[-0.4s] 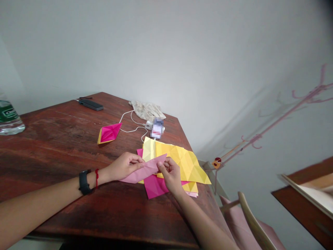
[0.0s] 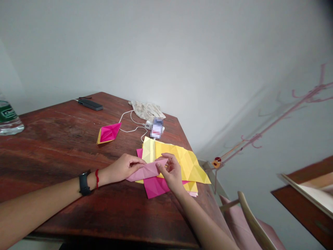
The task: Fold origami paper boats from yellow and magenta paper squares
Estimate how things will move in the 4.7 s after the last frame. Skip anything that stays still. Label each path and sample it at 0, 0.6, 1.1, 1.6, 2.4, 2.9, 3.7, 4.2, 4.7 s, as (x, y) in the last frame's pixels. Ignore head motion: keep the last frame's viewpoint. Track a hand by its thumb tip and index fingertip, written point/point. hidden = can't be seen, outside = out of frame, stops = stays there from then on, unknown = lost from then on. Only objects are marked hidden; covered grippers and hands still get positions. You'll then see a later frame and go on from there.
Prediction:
light pink origami boat: (147, 171) (148, 163) (145, 155) (148, 166) (149, 174) (149, 174) (149, 173) (149, 171) (149, 165)
nested magenta and yellow origami boats: (108, 134) (108, 134) (108, 134) (108, 134) (108, 134) (108, 134) (112, 135) (120, 142) (146, 151)
left hand: (144, 166)/(149, 168) (140, 160)/(144, 145) (144, 158)/(143, 162) (146, 165)/(143, 171) (148, 174)/(140, 180) (132, 141)/(133, 141) (113, 135)/(109, 128) (126, 136)/(126, 135) (144, 141)/(144, 136)
right hand: (158, 164)/(161, 158) (159, 161)/(161, 161) (158, 163)/(162, 161) (156, 166)/(157, 163) (146, 176)/(149, 169) (149, 173)/(149, 177) (150, 172)/(151, 180) (151, 170)/(153, 181) (155, 163)/(150, 172)

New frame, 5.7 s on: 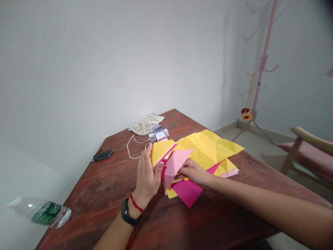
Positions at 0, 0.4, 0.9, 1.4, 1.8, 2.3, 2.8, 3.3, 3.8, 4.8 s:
light pink origami boat: (174, 164) (177, 164) (179, 166) (186, 168) (191, 165) (184, 167) (155, 164) (133, 173) (132, 169) (121, 174)
nested magenta and yellow origami boats: (161, 153) (161, 152) (163, 153) (172, 159) (182, 163) (179, 163) (154, 157) (138, 166) (136, 167) hidden
creased bright yellow paper sheet: (208, 149) (208, 149) (208, 149) (208, 149) (208, 149) (208, 149) (208, 149) (208, 149) (202, 151) (169, 169)
left hand: (161, 163)/(151, 145) (160, 162)/(151, 145) (163, 165)/(153, 148) (174, 176)/(163, 152) (186, 185)/(177, 155) (182, 180)/(174, 153) (152, 163)/(153, 148) (131, 168)/(137, 164) (135, 162)/(135, 154) (148, 160)/(157, 164)
right hand: (173, 171)/(171, 175) (173, 170)/(171, 172) (173, 171)/(170, 168) (175, 169)/(169, 163) (176, 166)/(171, 160) (175, 173)/(170, 170) (171, 182)/(165, 181) (173, 181)/(168, 168) (176, 184)/(173, 168) (175, 174)/(168, 167)

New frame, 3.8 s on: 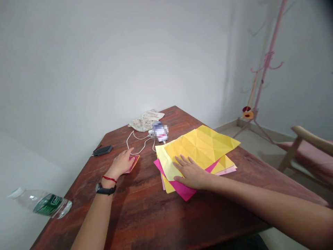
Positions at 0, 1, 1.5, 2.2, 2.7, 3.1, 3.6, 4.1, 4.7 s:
light pink origami boat: (131, 164) (120, 168) stops
creased bright yellow paper sheet: (201, 148) (167, 166) (169, 162) (143, 166) (154, 173) (166, 188) (160, 163) (169, 160) (169, 159)
left hand: (134, 158)/(134, 150) (147, 155)/(156, 160) (147, 164)/(151, 161) (130, 153)/(129, 143) (128, 152)/(132, 153) (143, 158)/(156, 167) (153, 155)/(155, 153) (154, 158)/(157, 148) (153, 158)/(158, 153)
right hand: (174, 180)/(172, 164) (173, 169)/(167, 163) (179, 156)/(172, 149) (173, 163)/(169, 148) (176, 151)/(177, 156) (177, 157)/(177, 154) (183, 140)/(174, 148) (176, 150)/(176, 150) (179, 147)/(175, 147)

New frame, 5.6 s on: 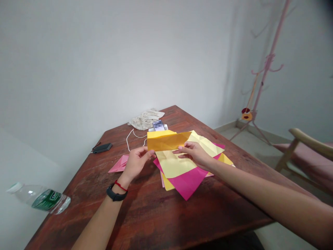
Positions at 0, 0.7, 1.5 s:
creased bright yellow paper sheet: (167, 141) (166, 151) (177, 162)
left hand: (155, 151)/(155, 153) (157, 152)/(152, 145) (169, 164)/(169, 163)
right hand: (177, 149)/(177, 148) (177, 148)/(179, 141) (177, 149)/(177, 152)

